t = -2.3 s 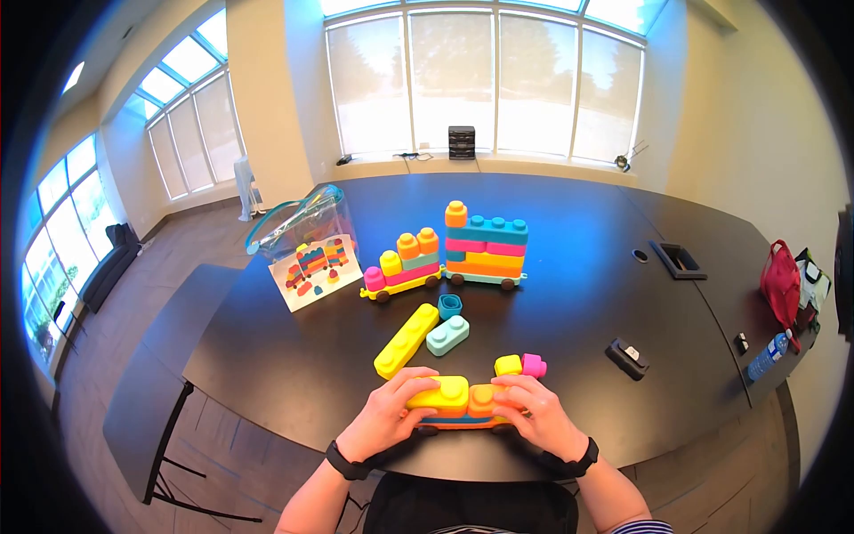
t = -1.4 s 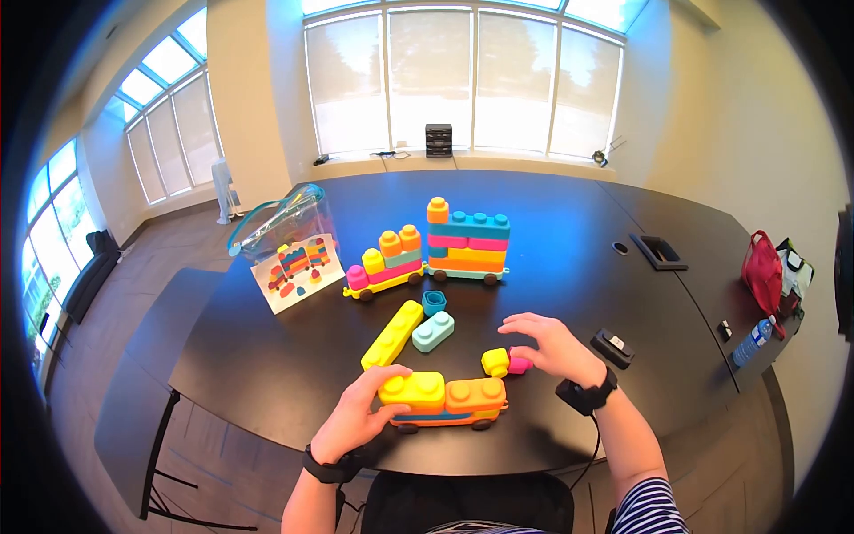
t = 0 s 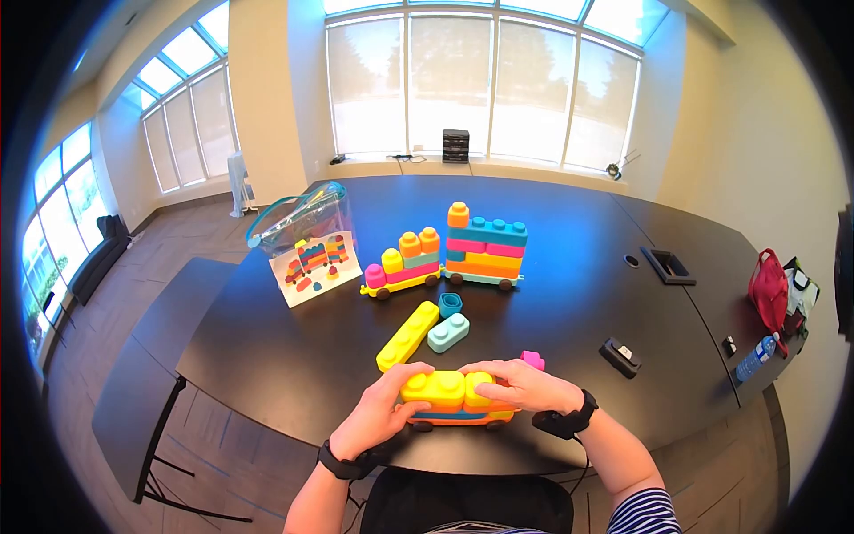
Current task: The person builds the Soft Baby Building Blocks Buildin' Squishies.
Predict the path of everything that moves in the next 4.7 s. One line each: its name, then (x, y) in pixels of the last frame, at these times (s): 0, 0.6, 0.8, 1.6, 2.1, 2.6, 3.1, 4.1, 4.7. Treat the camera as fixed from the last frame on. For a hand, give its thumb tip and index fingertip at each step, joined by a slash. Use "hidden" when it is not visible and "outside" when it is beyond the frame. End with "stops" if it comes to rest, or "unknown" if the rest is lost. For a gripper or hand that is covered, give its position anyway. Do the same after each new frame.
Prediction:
small teal block: (450, 303) (450, 303) (446, 302) (509, 345) (513, 382) (511, 385) (514, 385) (500, 398) (500, 398)
long yellow block: (407, 335) (407, 335) (407, 335) (407, 335) (407, 335) (407, 335) (411, 336) (471, 374) (466, 378)
left hand: (429, 404)/(428, 368) (427, 405)/(427, 368) (427, 405)/(429, 367) (428, 405)/(429, 367) (428, 408)/(430, 367) (427, 406)/(429, 368) (408, 354)/(387, 323) (438, 405)/(463, 354) (435, 407)/(458, 363)
right hand: (474, 388)/(460, 372) (472, 309)/(453, 284) (445, 313)/(431, 288) (506, 359)/(506, 321) (512, 399)/(510, 365) (509, 403)/(508, 367) (513, 404)/(512, 367) (510, 407)/(525, 336) (510, 394)/(510, 359)

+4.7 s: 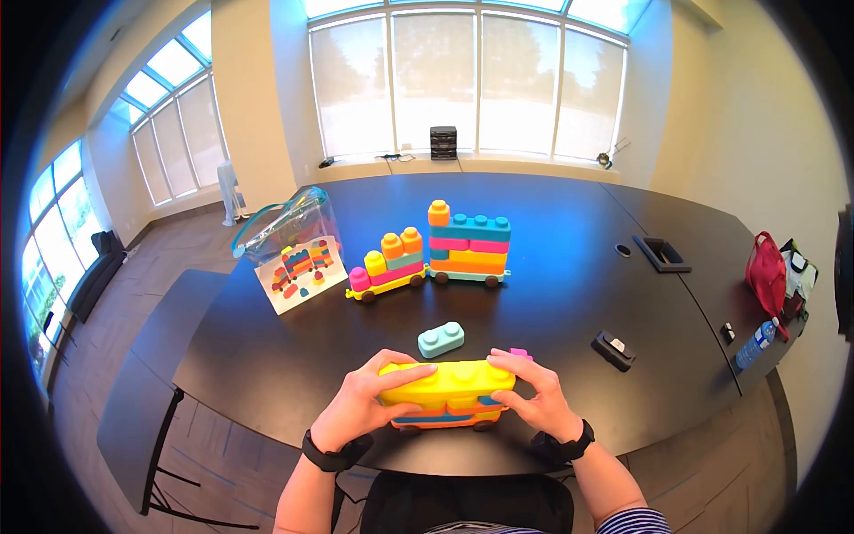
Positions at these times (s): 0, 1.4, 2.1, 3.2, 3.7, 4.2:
orange-based block wagon: (447, 413) (432, 412) (431, 415) hidden (467, 410) (521, 324)
small yellow block: (462, 402) (462, 402) (462, 402) (462, 402) (481, 402) (539, 312)
small teal block: (490, 399) (490, 399) (490, 399) (490, 399) (514, 392) (561, 315)
long yellow block: (447, 380) (430, 389) (430, 389) (430, 389) (467, 386) (527, 300)
pale blue two-stud block: (440, 339) (428, 364) (429, 370) (429, 370) (472, 364) (533, 280)
small pink block: (519, 354) (519, 354) (519, 354) (486, 368) (527, 358) (573, 282)
left hand: (416, 411)/(435, 365) (405, 407)/(395, 343) (406, 406)/(393, 364) unknown
right hand: (492, 395)/(490, 359) (444, 382)/(434, 346) (495, 366)/(484, 308) (479, 389)/(472, 350) (499, 414)/(498, 380) (551, 334)/(549, 311)

